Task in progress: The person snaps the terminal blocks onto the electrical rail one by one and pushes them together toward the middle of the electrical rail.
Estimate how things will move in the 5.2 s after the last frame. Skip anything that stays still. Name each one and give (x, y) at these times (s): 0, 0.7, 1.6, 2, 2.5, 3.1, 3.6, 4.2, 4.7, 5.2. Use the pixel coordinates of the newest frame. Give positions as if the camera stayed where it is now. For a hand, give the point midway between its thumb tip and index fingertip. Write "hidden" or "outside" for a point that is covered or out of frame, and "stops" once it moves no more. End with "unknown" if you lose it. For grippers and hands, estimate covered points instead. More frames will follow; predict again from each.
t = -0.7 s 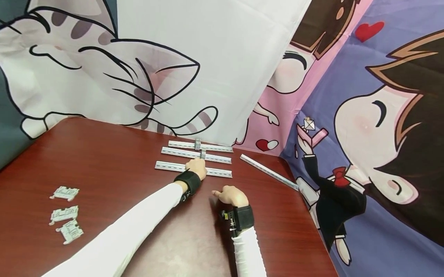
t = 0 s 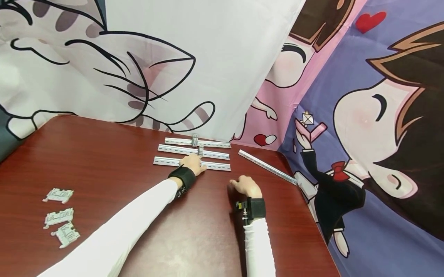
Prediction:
slotted metal rail: (268, 167) (268, 169) (269, 179) (267, 185) (260, 189) (243, 191) (224, 191) (210, 190) (200, 191) (186, 191)
left hand: (196, 167) (145, 194) (117, 212) (122, 218) (124, 227) (124, 234) (109, 239) (86, 245) (69, 246) (49, 251)
right hand: (228, 181) (240, 160) (239, 174) (239, 181) (231, 188) (213, 192) (193, 194) (177, 195) (164, 195) (152, 198)

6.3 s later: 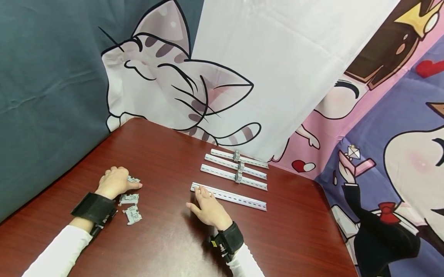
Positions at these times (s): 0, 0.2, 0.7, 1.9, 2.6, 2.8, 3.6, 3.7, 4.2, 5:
gray terminal block: (132, 181) (135, 181) (164, 178) (196, 184) stops
left hand: (127, 184) (130, 184) (163, 179) (197, 183) stops
right hand: (186, 196) (190, 196) (205, 193) (208, 195) unknown

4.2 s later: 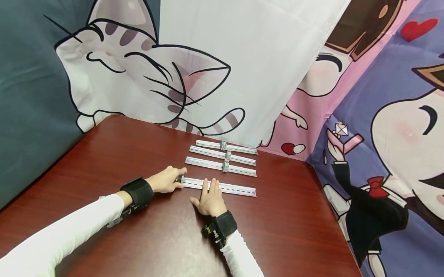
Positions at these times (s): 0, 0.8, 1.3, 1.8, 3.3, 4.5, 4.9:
gray terminal block: (101, 200) (101, 200) (101, 200) hidden (112, 206) (123, 203) (172, 191)
left hand: (179, 180) (179, 182) (180, 181) (163, 169) (108, 206) (121, 201) (167, 189)

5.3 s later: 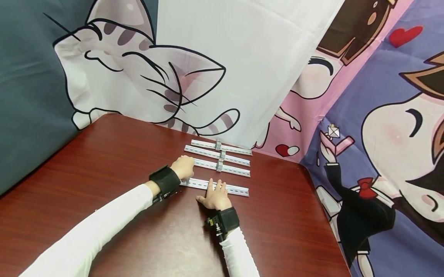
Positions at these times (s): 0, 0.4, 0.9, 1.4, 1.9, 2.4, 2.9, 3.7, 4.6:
gray terminal block: (102, 214) (102, 214) (102, 214) (102, 214) (102, 214) (102, 214) (101, 219) (113, 205) (175, 191)
left hand: (185, 172) (184, 171) (184, 171) (186, 172) (183, 171) (144, 180) (102, 214) (111, 209) (166, 191)

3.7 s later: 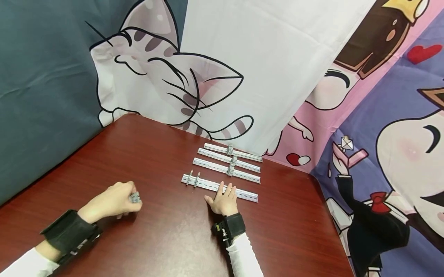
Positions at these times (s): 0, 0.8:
gray terminal block: (135, 199) (191, 190)
left hand: (131, 203) (182, 190)

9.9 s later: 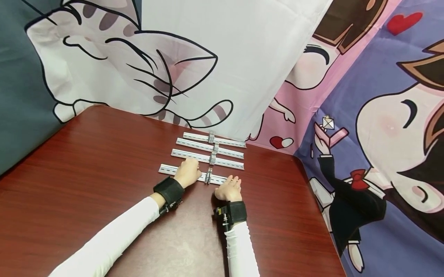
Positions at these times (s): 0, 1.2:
left hand: (191, 172) (165, 171)

